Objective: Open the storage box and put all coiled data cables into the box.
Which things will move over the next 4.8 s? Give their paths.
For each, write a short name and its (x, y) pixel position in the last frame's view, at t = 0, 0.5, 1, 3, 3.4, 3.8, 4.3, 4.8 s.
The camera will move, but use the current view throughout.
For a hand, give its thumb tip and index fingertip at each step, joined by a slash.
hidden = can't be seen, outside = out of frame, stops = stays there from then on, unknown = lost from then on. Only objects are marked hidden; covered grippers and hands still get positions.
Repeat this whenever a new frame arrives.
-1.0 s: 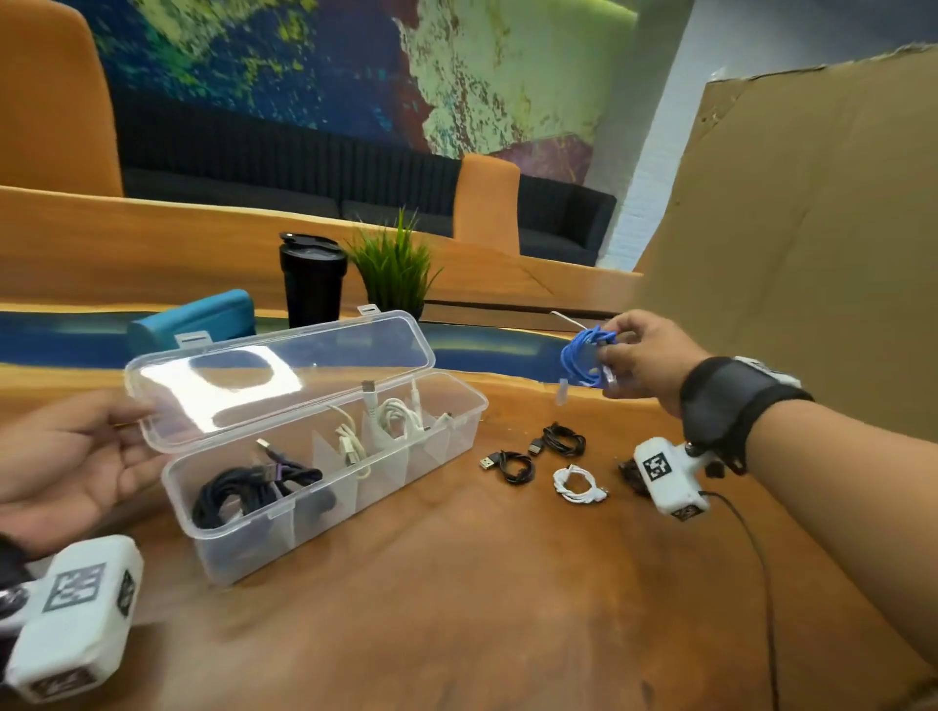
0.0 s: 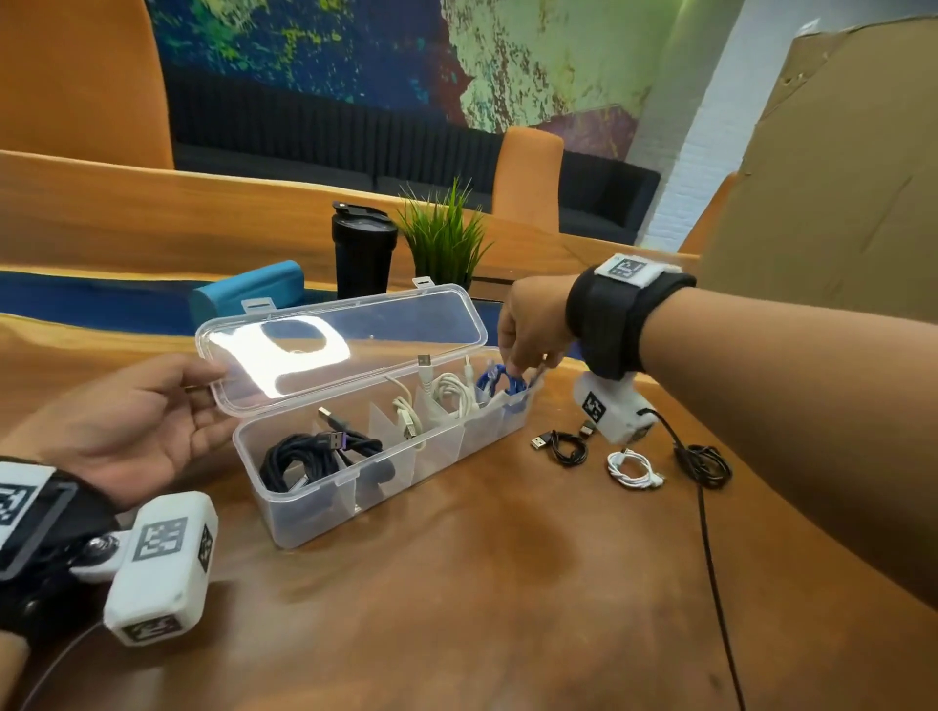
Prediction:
coiled black cable: (703, 465) (703, 465) (711, 468) (418, 417) stops
small coiled white cable: (633, 469) (633, 469) (633, 469) (633, 468) (587, 369) (505, 387) (491, 395) (491, 395)
coiled black USB cable: (563, 447) (563, 447) (563, 447) (563, 447) (563, 447) (563, 447) (565, 448) (524, 380)
right hand: (509, 367)/(510, 363) (698, 372)/(682, 375) (698, 470)/(689, 449) (630, 464)/(648, 465) (585, 360)/(603, 369) (484, 374)/(506, 365) (565, 454)/(569, 443) (526, 388)/(536, 404)

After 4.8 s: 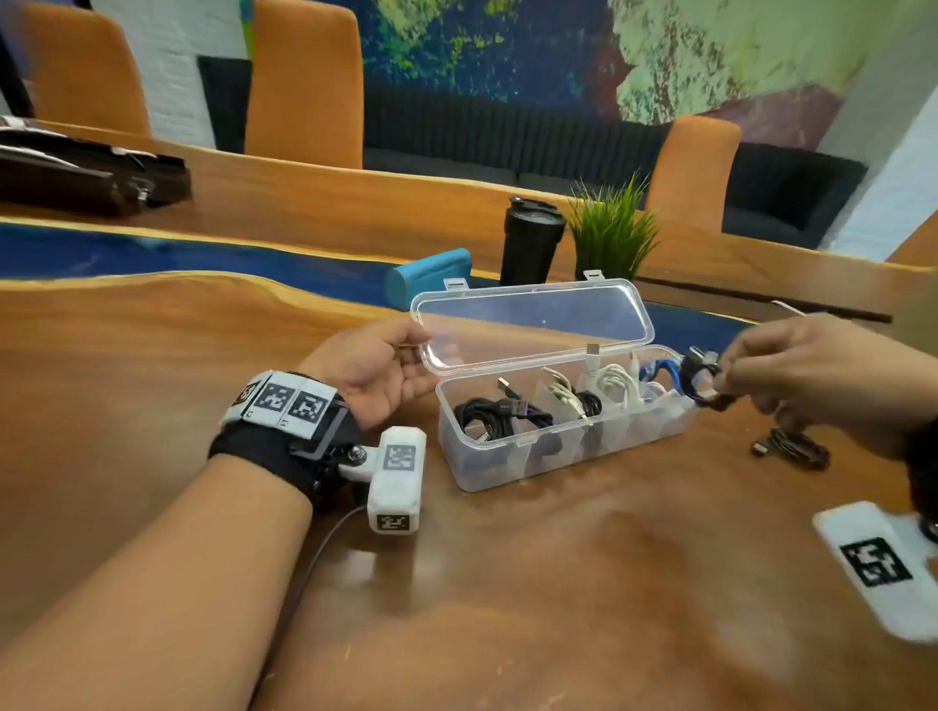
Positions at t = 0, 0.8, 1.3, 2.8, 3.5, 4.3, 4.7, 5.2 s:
clear plastic storage box: (564, 415) (564, 415) (564, 415) (564, 415) (586, 386) (625, 409) (624, 418) (613, 421)
coiled black USB cable: (705, 380) (489, 418) (489, 418) (489, 418) hidden hidden hidden hidden
coiled black USB cable: (794, 449) (786, 445) (781, 442) (560, 394) (560, 394) hidden hidden hidden
left hand: (429, 337)/(448, 338) (437, 320)/(452, 336) (428, 334)/(450, 334) (428, 331)/(453, 315) (440, 322)/(502, 312) (493, 421)/(541, 382) (503, 387)/(525, 384) (511, 416)/(511, 373)
right hand: (712, 386)/(724, 404) (623, 322)/(610, 333) (788, 463)/(772, 435) (722, 360)/(707, 361) (660, 383)/(701, 328) (746, 472)/(688, 380) (730, 433)/(693, 402) (702, 448)/(703, 410)

